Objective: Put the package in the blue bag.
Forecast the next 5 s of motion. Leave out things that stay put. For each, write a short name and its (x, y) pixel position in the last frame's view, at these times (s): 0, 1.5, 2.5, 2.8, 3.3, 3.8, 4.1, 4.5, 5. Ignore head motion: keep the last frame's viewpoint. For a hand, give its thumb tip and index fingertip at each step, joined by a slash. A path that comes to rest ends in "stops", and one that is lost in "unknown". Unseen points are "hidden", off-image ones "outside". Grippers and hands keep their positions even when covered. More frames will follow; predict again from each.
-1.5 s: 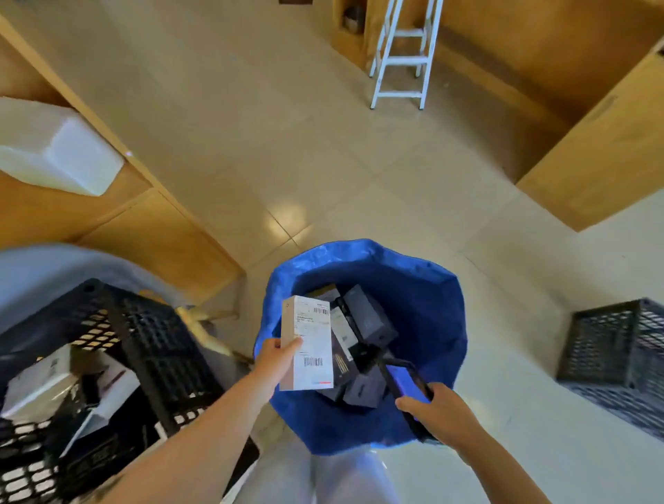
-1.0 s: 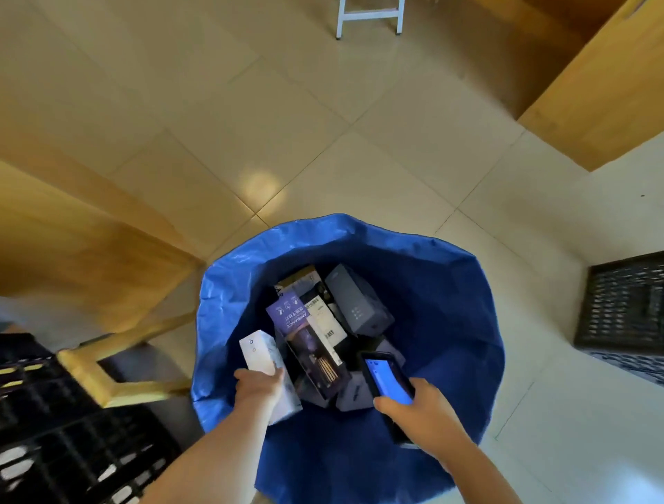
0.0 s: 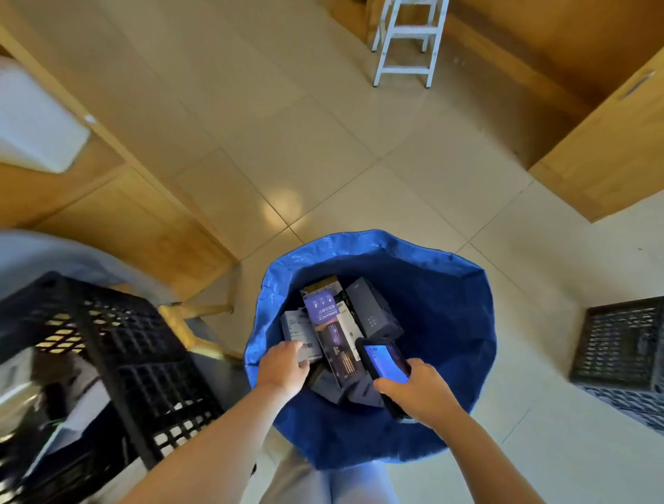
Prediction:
handheld barcode scanner: (386, 369) (43, 486) outside outside outside outside (354, 478) (421, 416) (392, 400)
brown taped cardboard box: hidden outside outside outside outside outside outside (338, 445) (327, 417)
left hand: (305, 357)/(300, 341) outside/(24, 496) outside outside outside outside (177, 498)/(186, 472) (341, 366)/(334, 375) (335, 378)/(325, 358)
right hand: (376, 383)/(396, 374) outside/(65, 481) outside outside outside outside (347, 500)/(358, 475) (414, 435)/(432, 416) (386, 420)/(405, 390)

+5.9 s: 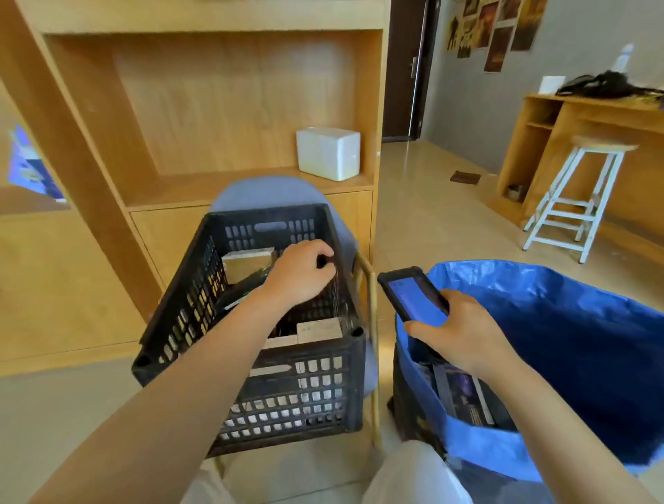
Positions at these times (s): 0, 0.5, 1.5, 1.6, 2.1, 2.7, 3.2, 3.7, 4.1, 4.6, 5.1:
handheld barcode scanner: (417, 301) (318, 254) (315, 286) (317, 286) (346, 283) (528, 332) (549, 373) (522, 368) (528, 356) (494, 313) (330, 269)
slim black and green labeled box: (241, 292) (259, 278) (248, 245) (249, 239) (271, 233) (443, 304) (429, 367) (444, 396) (444, 396) (444, 396) hidden
left hand: (331, 262)/(333, 250) (258, 307)/(244, 285) (245, 232)/(245, 225) (249, 226)/(247, 218) (268, 212)/(266, 206) (443, 282)/(450, 279) (439, 348)/(419, 335) (437, 382)/(428, 373) (445, 343)/(439, 334) (413, 268)/(409, 252) (252, 284)/(247, 275)
right hand: (408, 326)/(427, 315) (310, 270)/(327, 257) (308, 300)/(326, 292) (309, 302)/(328, 294) (340, 298)/(354, 290) (515, 344)/(530, 348) (538, 381)/(560, 381) (514, 374)/(535, 374) (517, 365)/(540, 364) (481, 330)/(504, 328) (321, 286)/(340, 279)

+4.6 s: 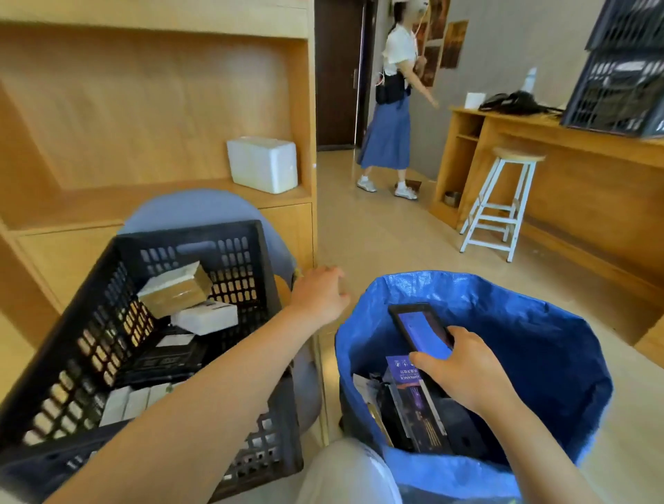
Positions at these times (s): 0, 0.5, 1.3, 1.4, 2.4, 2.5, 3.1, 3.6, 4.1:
handheld barcode scanner: (424, 336) (250, 301) (215, 322) (215, 322) (213, 320) (211, 319) (247, 321) (228, 342) (224, 343)
wide black box with white label: (166, 358) (166, 358) (176, 358) (176, 358) (163, 331) (152, 322) (146, 331) (139, 337) (137, 335)
left hand: (346, 289)/(343, 272) (164, 321)/(159, 309) (151, 387)/(180, 342) (153, 388)/(181, 342) (166, 332)/(151, 315) (149, 322)/(132, 308) (110, 313)/(105, 315) (111, 322)/(101, 322) (111, 322)/(100, 320)
right hand: (412, 356)/(435, 351) (239, 323)/(263, 312) (200, 345)/(228, 326) (201, 345)/(228, 325) (200, 342)/(224, 325) (199, 341)/(223, 327) (244, 349)/(259, 308) (233, 372)/(239, 318) (226, 375)/(235, 318)

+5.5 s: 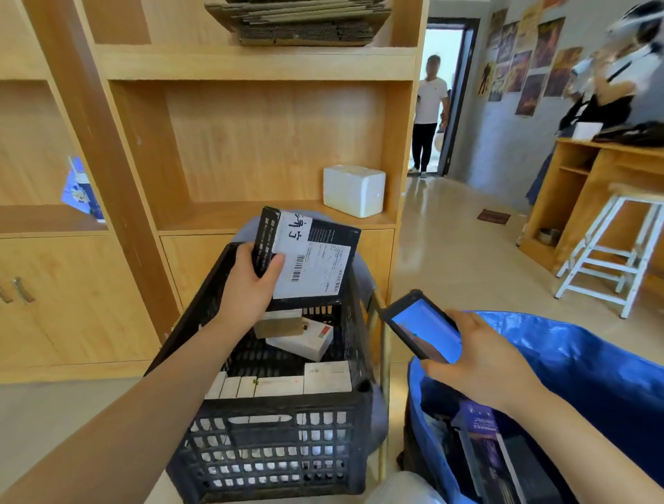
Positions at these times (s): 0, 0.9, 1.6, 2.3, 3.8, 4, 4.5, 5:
handheld barcode scanner: (426, 331) outside (632, 487) (558, 414) (306, 328) (306, 328) (302, 319) (332, 344)
wide black box with white label: (306, 259) (557, 433) outside outside stops
brown box with white label: (278, 323) (278, 323) (278, 323) (278, 323) (278, 313) (283, 318) (267, 308) (256, 312)
left hand: (281, 253)/(265, 242) (541, 426)/(517, 409) outside (474, 363)/(468, 342) (275, 309)/(256, 316) (277, 312)/(260, 317) (264, 301)/(248, 286) (248, 311)/(230, 288)
right hand: (423, 364)/(435, 330) (658, 500)/outside (621, 499)/(663, 495) (542, 435)/(581, 430) (298, 343)/(319, 320) (299, 343)/(320, 321) (293, 336)/(316, 317) (325, 365)/(344, 354)

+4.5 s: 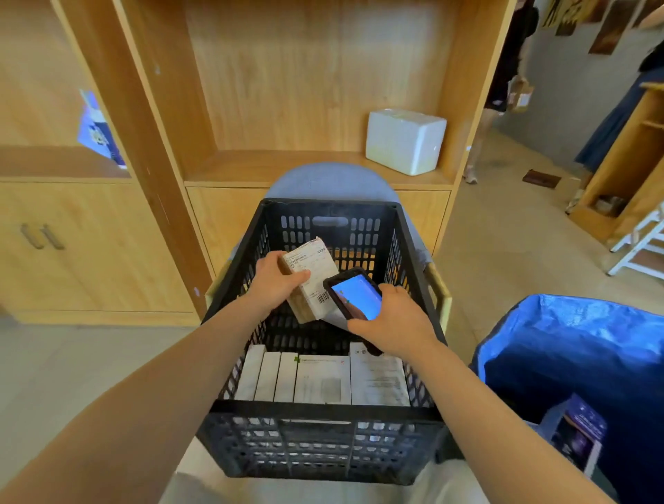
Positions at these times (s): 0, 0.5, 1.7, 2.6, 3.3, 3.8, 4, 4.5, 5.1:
handheld barcode scanner: (357, 299) (405, 342) (497, 356) outside outside outside (622, 423) (405, 307) (362, 332)
brown box with white label: (309, 280) (300, 287) (341, 274) (556, 405) (506, 409) (491, 408) stops
flat white box with barcodes: (250, 373) (250, 373) (250, 373) (250, 373) (250, 373) (250, 373) (250, 373) (250, 373) (246, 393)
left hand: (308, 273)/(288, 253) (292, 285)/(271, 257) (330, 263)/(308, 229) (559, 391)/(542, 368) (519, 425)/(505, 393) (559, 369)/(546, 348) (523, 321)/(513, 297) (316, 308)/(313, 289) (261, 363)/(262, 355)
right hand: (347, 320)/(373, 297) (399, 369)/(417, 352) (487, 389)/(505, 375) outside (656, 492)/outside (660, 487)/outside (603, 448)/(634, 450) (391, 335)/(415, 315) (347, 356)/(374, 330)

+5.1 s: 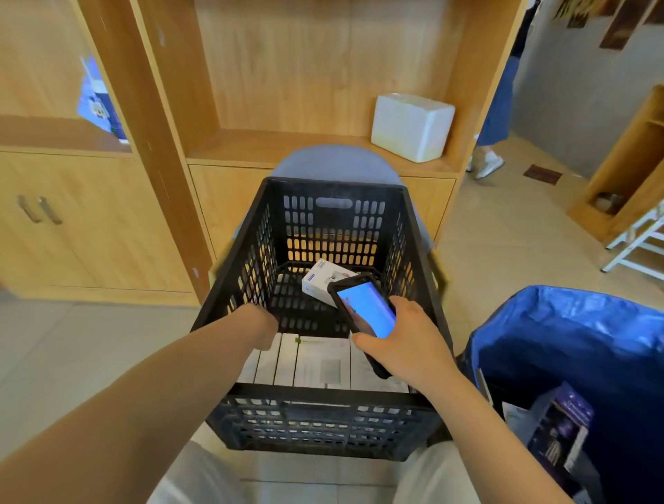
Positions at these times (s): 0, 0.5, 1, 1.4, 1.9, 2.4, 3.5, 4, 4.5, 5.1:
handheld barcode scanner: (366, 311) (364, 321) (371, 306) (371, 308) (371, 311) (373, 335) (601, 354) outside outside outside
flat white box with barcodes: (249, 367) (246, 376) (252, 342) (298, 329) (301, 330) (282, 276) (473, 252) (620, 404) (557, 490) outside
left hand: (264, 340)/(264, 333) (269, 336)/(271, 321) (269, 312)/(267, 292) (293, 295)/(299, 274) (303, 306)/(291, 283) (276, 254)/(265, 238) (433, 213)/(432, 198) (595, 372)/(579, 362) (533, 463)/(525, 435) (574, 425)/(569, 405)
right hand: (351, 334)/(378, 310) (350, 346)/(376, 321) (357, 328)/(384, 307) (358, 331)/(386, 308) (357, 334)/(383, 314) (363, 359)/(390, 349) (584, 382)/(599, 368) outside outside outside

